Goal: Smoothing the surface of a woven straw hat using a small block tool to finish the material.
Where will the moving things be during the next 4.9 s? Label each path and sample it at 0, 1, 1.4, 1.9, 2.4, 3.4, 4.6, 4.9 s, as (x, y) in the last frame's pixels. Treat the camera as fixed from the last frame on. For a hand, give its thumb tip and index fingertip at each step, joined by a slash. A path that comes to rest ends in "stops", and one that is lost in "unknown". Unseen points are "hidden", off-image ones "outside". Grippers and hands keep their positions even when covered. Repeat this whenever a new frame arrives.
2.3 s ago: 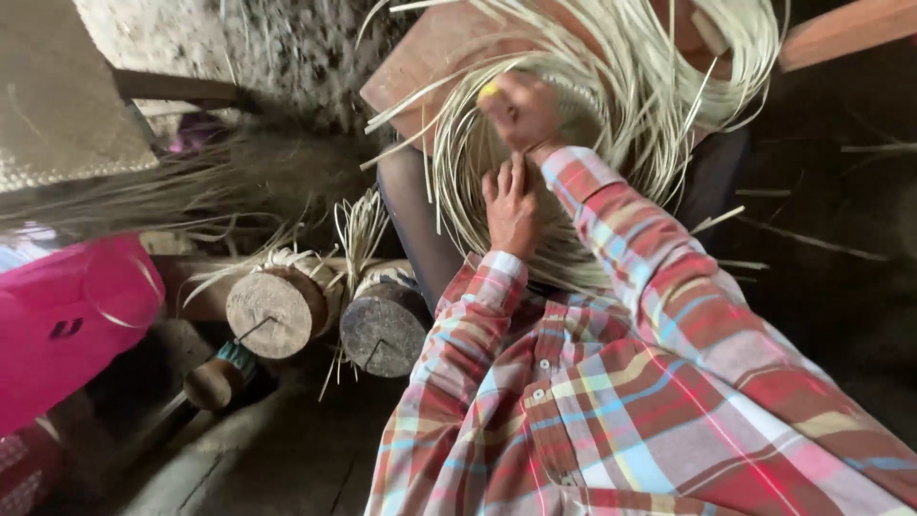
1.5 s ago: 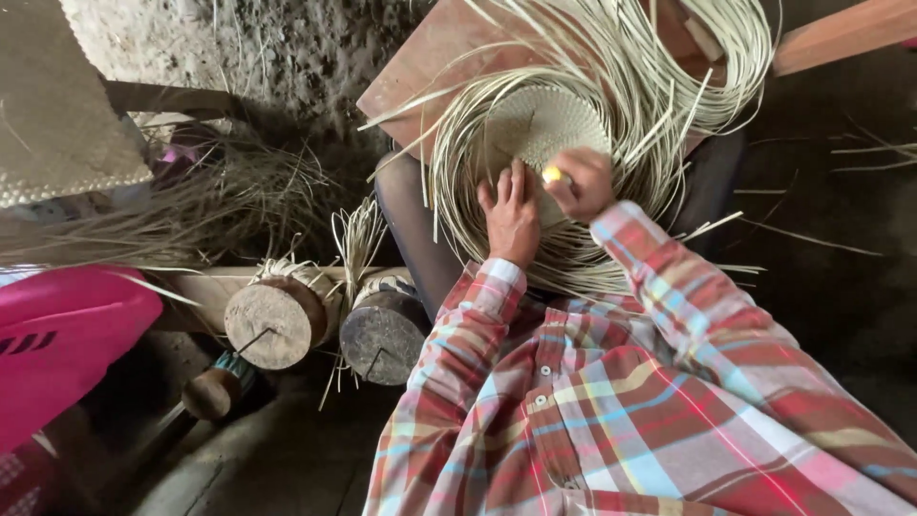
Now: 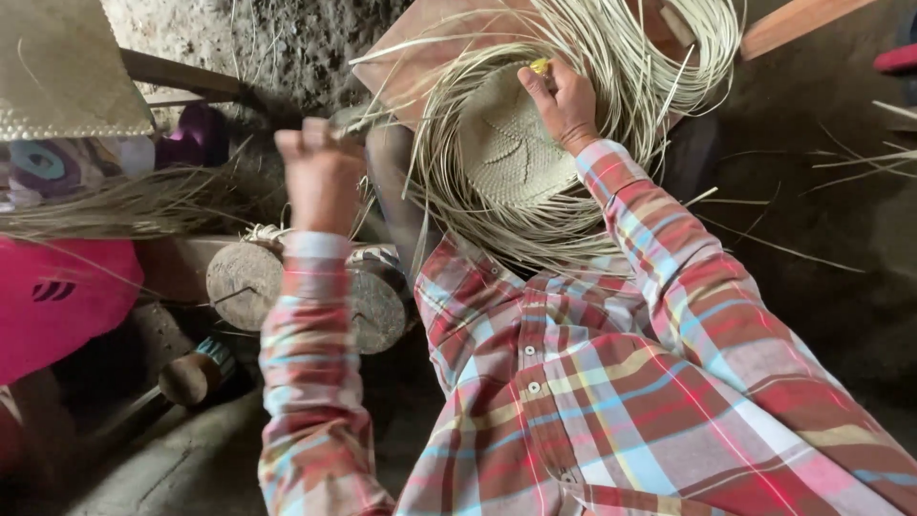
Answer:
small yellow block tool: (540, 67) (555, 122) (513, 61) (504, 40) (506, 23) (503, 49) (495, 31) (528, 114)
left hand: (324, 160)/(337, 159) (526, 145)/(498, 118) (516, 147)/(494, 118) (518, 151)/(494, 121) (519, 148)/(495, 120) (519, 146)/(497, 117) stops
right hand: (525, 73)/(539, 88) (545, 118)/(546, 132) (503, 72)/(507, 74) (502, 45)/(500, 57) (502, 30)/(506, 57) (505, 64)/(507, 80) (492, 34)/(496, 58) (518, 107)/(521, 116)

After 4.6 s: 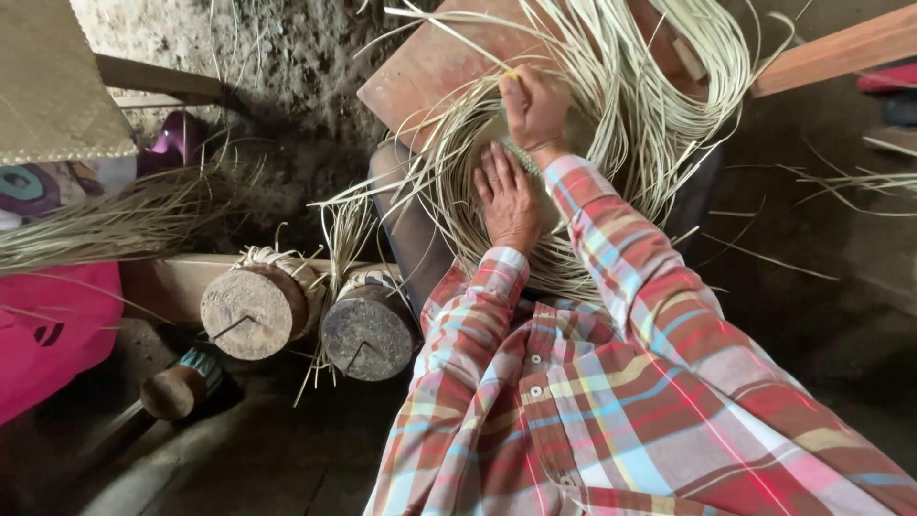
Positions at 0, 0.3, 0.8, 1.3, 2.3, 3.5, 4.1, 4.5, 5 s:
unfinished woven straw hat: (536, 166) (537, 161) (537, 163) (537, 163) (539, 159) (538, 177) (529, 176) stops
small yellow block tool: (512, 76) (542, 156) (560, 158) (570, 155) (561, 50) (574, 166) (559, 163) (514, 74) (506, 72)
left hand: (534, 178)/(507, 149) (531, 180)/(509, 147) (528, 181)/(511, 149) (532, 177)/(513, 149) (541, 178)/(524, 148) (534, 176)/(511, 149) (523, 189)/(506, 153) (525, 199)/(503, 151) (526, 186)/(503, 153)
right hand: (511, 82)/(511, 99) (533, 151)/(534, 155) (555, 153)/(555, 162) (567, 148)/(569, 154) (564, 46)/(566, 73) (567, 162)/(567, 174) (556, 159)/(555, 168) (508, 81)/(512, 98) (504, 71)/(512, 85)

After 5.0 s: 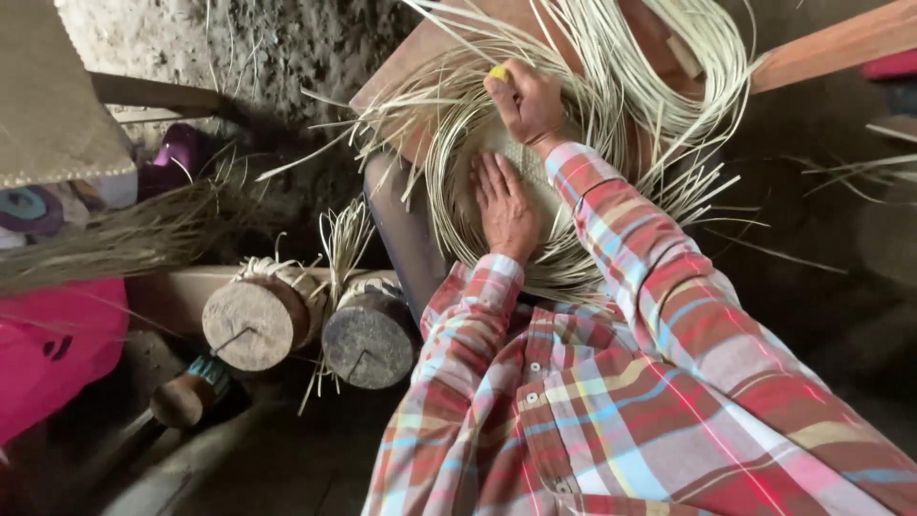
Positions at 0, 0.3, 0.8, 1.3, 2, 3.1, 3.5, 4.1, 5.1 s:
unfinished woven straw hat: (519, 182) (527, 174) (526, 172) (524, 165) (528, 171) (530, 174) (529, 172) (530, 171) (527, 163)
small yellow block tool: (497, 75) (532, 147) (507, 126) (488, 113) (532, 197) (540, 184) (508, 144) (527, 153) (499, 103)
right hand: (495, 73)/(504, 87) (524, 146)/(535, 159) (497, 137)/(506, 129) (477, 128)/(489, 119) (522, 203)/(530, 190) (529, 185)/(534, 172) (504, 152)/(509, 137) (521, 157)/(527, 141) (500, 112)/(506, 118)

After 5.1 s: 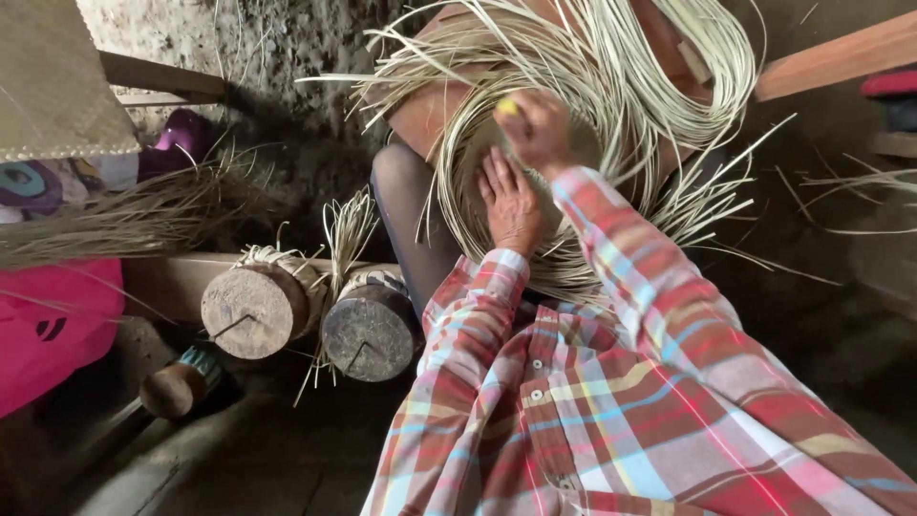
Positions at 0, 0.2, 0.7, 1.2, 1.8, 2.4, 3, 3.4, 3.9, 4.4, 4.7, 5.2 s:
small yellow block tool: (507, 106) (563, 155) (550, 151) (540, 139) (539, 150) (572, 155) (586, 67) (614, 66) (566, 127) (526, 56) (547, 152) (543, 163)
left hand: (532, 190)/(509, 154) (531, 189)/(509, 152) (528, 192)/(512, 156) (530, 190)/(512, 154) (532, 185)/(511, 150) (531, 190)/(514, 148) (545, 181)/(509, 148) (560, 195)/(527, 156) (523, 189)/(512, 148) (520, 192)/(508, 148) (518, 189)/(503, 148) (523, 181)/(503, 145)
right hand: (509, 115)/(514, 121) (562, 148)/(561, 162) (542, 146)/(543, 147) (534, 141)/(534, 137) (542, 154)/(536, 154) (570, 146)/(568, 157) (579, 69)/(582, 93) (606, 68)/(598, 95) (557, 129)/(555, 141) (515, 65)/(521, 75) (534, 146)/(540, 156) (535, 155)/(533, 158)

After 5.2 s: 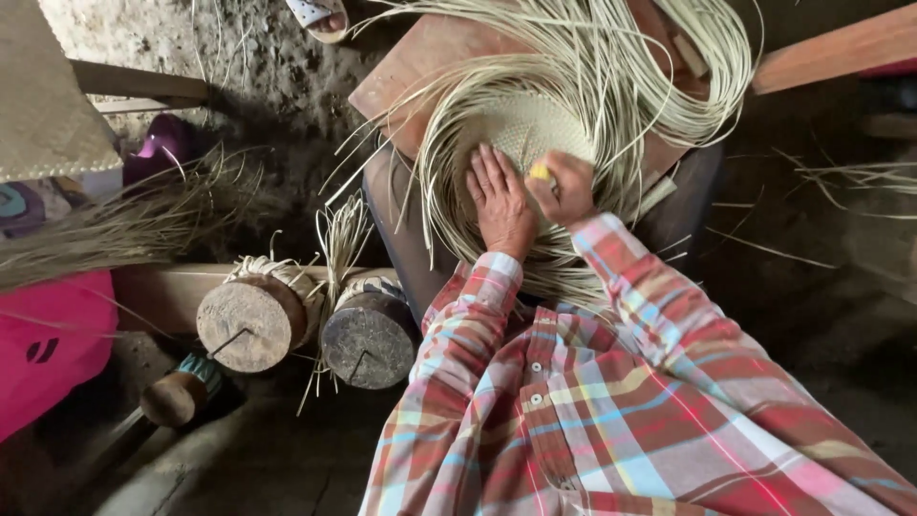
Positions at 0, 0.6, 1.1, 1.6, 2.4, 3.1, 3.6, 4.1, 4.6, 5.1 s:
small yellow block tool: (539, 172) (530, 176) (532, 183) (527, 168) (487, 90) (488, 87) (497, 62) (498, 54) (514, 65) (511, 93)
right hand: (530, 164)/(528, 166) (515, 179)/(524, 168) (520, 180)/(526, 172) (517, 168)/(523, 155) (485, 107)/(495, 111) (493, 96)/(491, 102) (502, 62)/(500, 81) (497, 67)/(500, 74) (503, 81)/(509, 91) (507, 97)/(510, 112)

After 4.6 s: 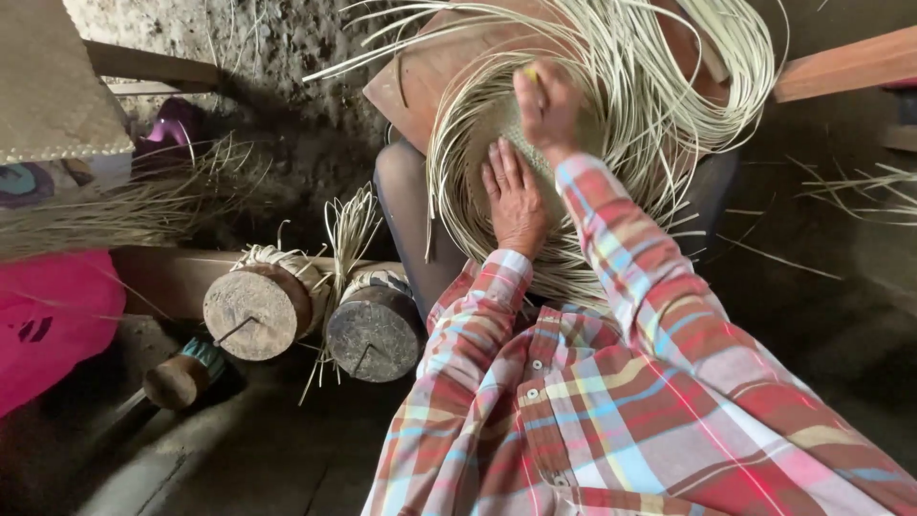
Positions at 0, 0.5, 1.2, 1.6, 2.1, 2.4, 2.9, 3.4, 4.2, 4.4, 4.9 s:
unfinished woven straw hat: (537, 155) (538, 155) (541, 156) (540, 154) (543, 156) (544, 155) (542, 153) (544, 156) (542, 180) (535, 176) (530, 171)
small yellow block tool: (532, 73) (527, 100) (508, 78) (556, 77) (577, 109) (569, 72) (534, 67) (520, 57) (567, 124) (560, 128) (534, 65)
left hand: (529, 188)/(518, 150) (534, 188)/(516, 147) (532, 190)/(516, 148) (530, 190)/(518, 147) (536, 185)/(523, 146) (535, 190)/(522, 146) (543, 202)/(524, 147) (543, 189)/(524, 146) (526, 199)/(539, 155) (527, 192)/(512, 154) (531, 189)/(513, 149)
right hand: (521, 88)/(526, 99) (523, 104)/(525, 119) (499, 83)/(510, 99) (554, 83)/(556, 106) (573, 107)/(575, 129) (560, 76)/(563, 100) (534, 74)/(532, 93) (520, 58)/(514, 79) (557, 129)/(567, 118) (546, 136)/(555, 129) (520, 69)/(524, 70)

